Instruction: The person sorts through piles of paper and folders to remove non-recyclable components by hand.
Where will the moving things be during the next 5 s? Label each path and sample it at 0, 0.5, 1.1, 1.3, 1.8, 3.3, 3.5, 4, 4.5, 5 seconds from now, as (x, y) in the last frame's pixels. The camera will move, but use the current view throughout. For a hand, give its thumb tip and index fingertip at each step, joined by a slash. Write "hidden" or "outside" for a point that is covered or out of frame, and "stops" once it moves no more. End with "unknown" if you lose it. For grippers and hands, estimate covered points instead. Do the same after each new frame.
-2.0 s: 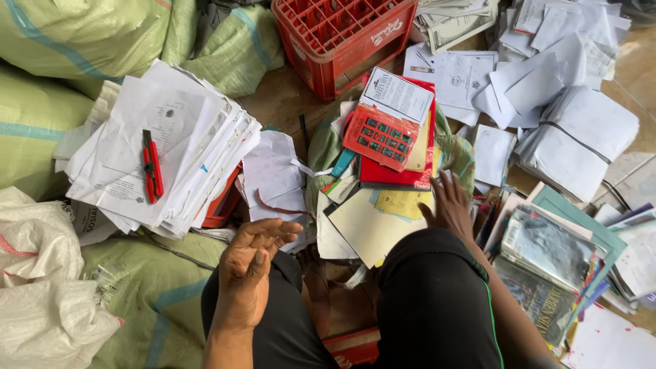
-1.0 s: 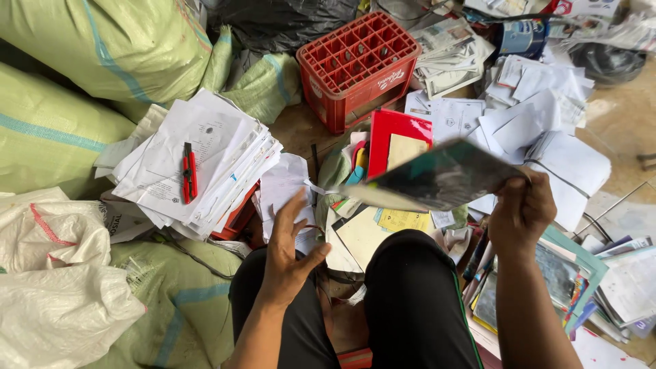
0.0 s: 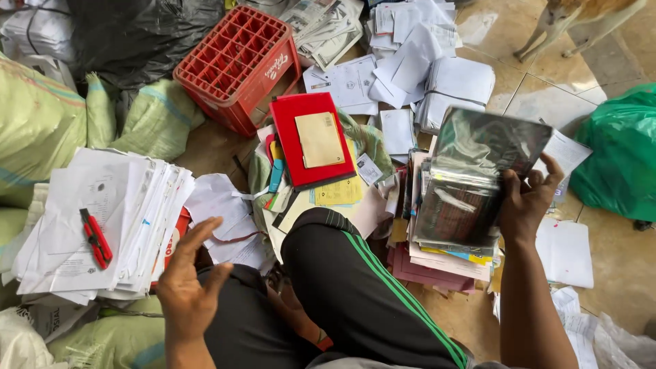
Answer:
red and black paperback cover: (477, 174) (446, 204) (456, 209) stops
yellow-orange paperback cover with cream inside: (320, 139) (320, 139) (320, 139) (305, 139) (307, 138) (416, 192) (430, 199) (489, 199) (465, 213) (463, 217)
glossy red plastic folder: (313, 138) (313, 138) (313, 138) (295, 136) (291, 136) (172, 168) (172, 161) (200, 163) (200, 154) (186, 165)
left hand: (234, 262)/(210, 224) (213, 247)/(198, 224) (201, 237)/(191, 218) (195, 238)/(185, 221) (199, 237)/(192, 220) (199, 224)/(194, 217) (192, 227)/(185, 218) (191, 219)/(179, 204) (196, 218)/(193, 211) (193, 220)/(188, 213)
right hand: (513, 170)/(543, 155) (429, 220)/(441, 196) (340, 169)/(352, 151) (317, 160)/(345, 136) (339, 153)/(349, 134) (450, 182)/(451, 183) (460, 198)/(463, 198) (516, 213)/(515, 209) (479, 227)/(479, 224) (482, 189)/(476, 185)

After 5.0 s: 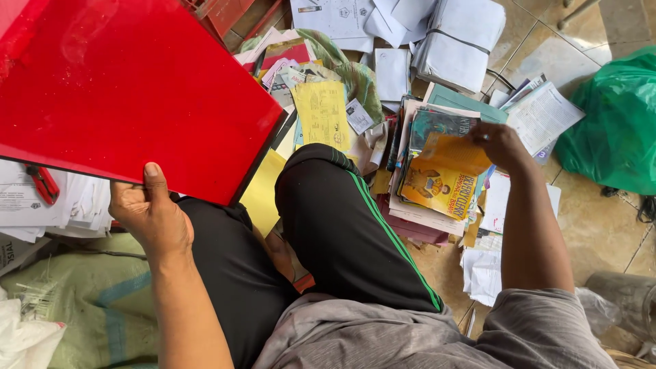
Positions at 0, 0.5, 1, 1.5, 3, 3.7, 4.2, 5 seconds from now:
yellow-orange paperback cover with cream inside: (445, 174) (444, 158) (462, 209) stops
glossy red plastic folder: (133, 97) (131, 97) (176, 111) (234, 107) (355, 208) (311, 322) stops
pink folder with black spine and clear cover: hidden hidden (30, 118) (141, 151) (189, 221) (288, 217) (244, 173) (277, 292)
left hand: (151, 162)/(145, 154) (147, 159)/(145, 156) (177, 159)/(175, 164) (173, 164)/(185, 177) (107, 238)/(76, 205) (269, 252)/(255, 257) (233, 243)/(234, 262) (276, 252)/(258, 245)
right hand: (468, 148)/(463, 143) (418, 175)/(431, 145) (459, 84)/(464, 72) (340, 97)/(344, 84) (385, 182)/(376, 160) (310, 207)/(300, 163) (298, 220)/(299, 186) (299, 233)/(293, 211)

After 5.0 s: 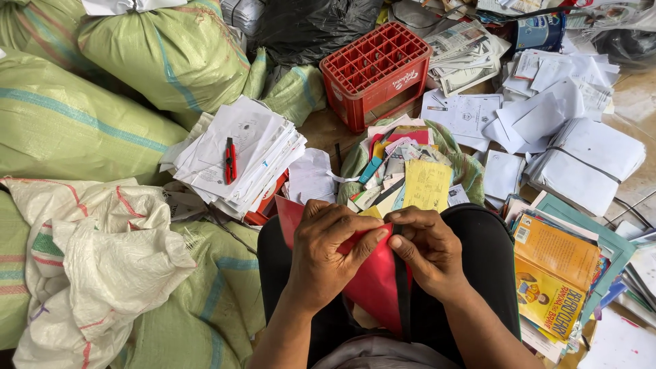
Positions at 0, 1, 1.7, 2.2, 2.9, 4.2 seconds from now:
pink folder with black spine and clear cover: (369, 272) (372, 281) (362, 257) (336, 222) (311, 295) (345, 305)
left hand: (386, 234)/(377, 222) (367, 230)/(346, 237) (353, 240)/(355, 233) (312, 216)/(309, 204) (299, 221)/(294, 203) (357, 256)/(331, 231)
right hand: (395, 241)/(397, 221) (388, 232)/(396, 233) (374, 237)/(383, 235) (364, 183)/(371, 160) (358, 217)/(357, 203) (360, 237)/(352, 236)

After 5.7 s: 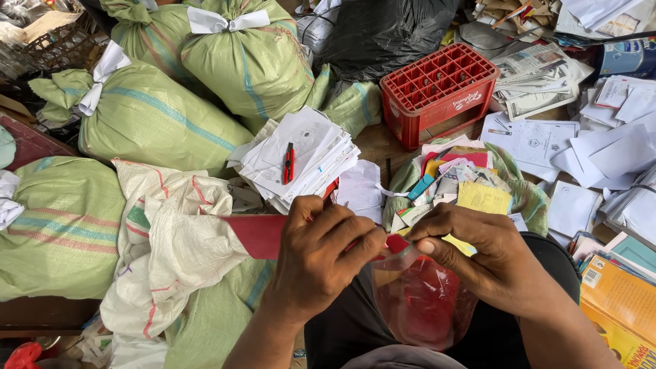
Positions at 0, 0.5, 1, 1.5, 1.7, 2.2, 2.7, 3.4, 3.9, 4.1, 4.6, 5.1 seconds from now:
pink folder with black spine and clear cover: (338, 246) (330, 204) (391, 248) (386, 225) (375, 221) (341, 209) (352, 209) (345, 223) (346, 222) (348, 223) (359, 217) (359, 236)
left hand: (376, 244)/(378, 232) (387, 238)/(388, 226) (400, 248)/(385, 231) (382, 231)/(384, 229) (382, 225)/(383, 225) (389, 234)/(385, 237) (388, 259)/(387, 259) (388, 257)/(391, 258) (386, 264)/(392, 264) (384, 266)/(388, 265) (391, 257)/(391, 263) (399, 274)/(400, 281)
right hand: (421, 249)/(416, 241) (418, 243)/(417, 237) (411, 252)/(408, 245) (410, 238)/(408, 226) (407, 240)/(407, 226) (407, 247)/(405, 238) (411, 256)/(405, 249) (417, 259)/(404, 243) (415, 264)/(407, 252) (410, 268)/(406, 249) (412, 260)/(413, 246) (423, 271)/(419, 259)

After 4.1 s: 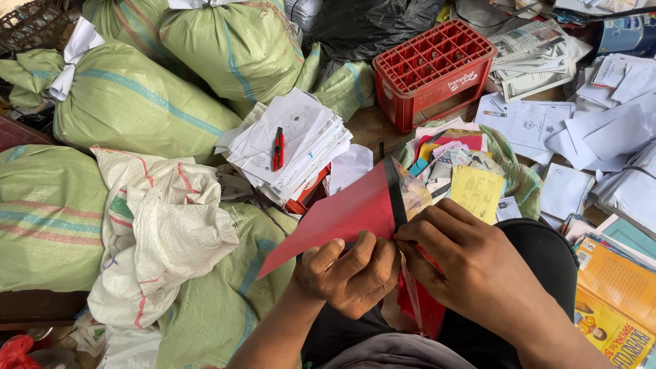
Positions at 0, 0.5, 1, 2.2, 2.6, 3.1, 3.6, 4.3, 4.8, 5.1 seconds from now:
pink folder with black spine and clear cover: (343, 213) (354, 206) (355, 227) (349, 224) (351, 225) (337, 229) (321, 225) (318, 229) (333, 228) (323, 232)
left hand: (381, 257)/(385, 256) (388, 248)/(388, 253) (397, 265)/(398, 272) (393, 266)/(392, 272) (401, 267)/(399, 265) (409, 262)/(400, 257) (407, 253)/(401, 256) (403, 256)/(406, 260) (412, 266)/(416, 268) (419, 270)/(415, 258)
right hand: (408, 260)/(405, 240) (410, 250)/(410, 235) (422, 263)/(418, 251) (411, 272)/(412, 263) (415, 277)/(416, 270) (415, 278)/(415, 265) (415, 266)/(413, 264) (423, 259)/(420, 259) (427, 258)/(427, 265) (428, 253)/(432, 260)

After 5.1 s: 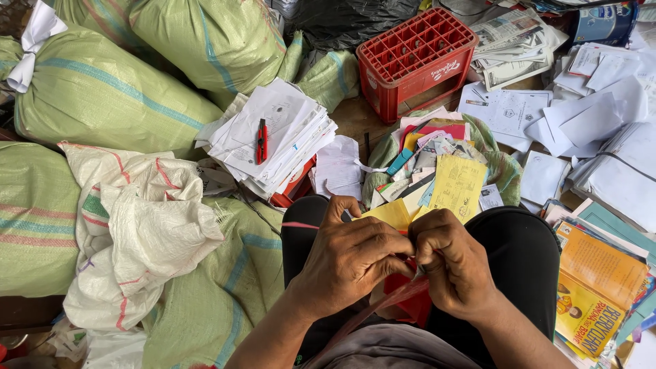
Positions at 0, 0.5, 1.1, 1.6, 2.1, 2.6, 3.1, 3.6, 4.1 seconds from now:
pink folder with black spine and clear cover: (313, 228) (314, 228) (318, 223) (311, 231) (310, 228) (309, 243) (309, 259) (380, 265) (393, 254)
left hand: (411, 263)/(407, 252) (409, 255)/(407, 256) (407, 256)/(408, 258) (411, 258)/(408, 257) (408, 255)/(405, 253) (397, 246)/(387, 243) (404, 224)/(400, 218) (415, 234)/(405, 228) (432, 241)/(425, 221)
right hand: (418, 246)/(423, 253) (421, 250)/(422, 256) (419, 264)/(427, 244) (410, 253)/(419, 256) (435, 234)/(436, 239) (405, 258)/(428, 235) (411, 240)/(418, 217) (436, 234)/(439, 235) (441, 225)/(438, 247)

